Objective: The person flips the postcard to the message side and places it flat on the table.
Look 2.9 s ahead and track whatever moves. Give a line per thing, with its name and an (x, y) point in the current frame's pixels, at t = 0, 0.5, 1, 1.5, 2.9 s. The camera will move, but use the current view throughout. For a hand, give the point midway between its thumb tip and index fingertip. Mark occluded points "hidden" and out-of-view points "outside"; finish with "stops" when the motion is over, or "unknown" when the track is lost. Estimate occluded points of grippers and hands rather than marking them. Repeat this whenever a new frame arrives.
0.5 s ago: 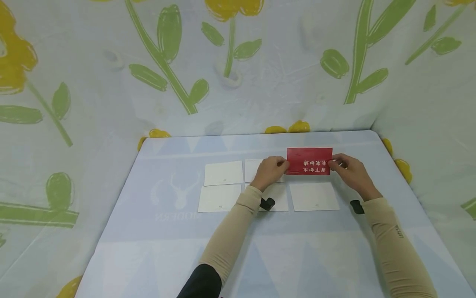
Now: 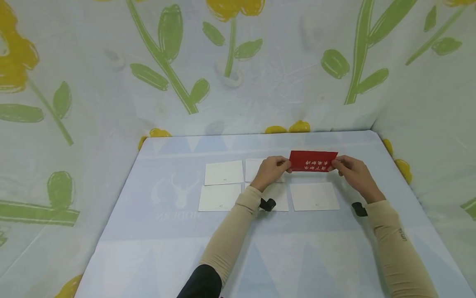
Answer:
right hand: (332, 162) (333, 160) (333, 161) (330, 165) (326, 171)

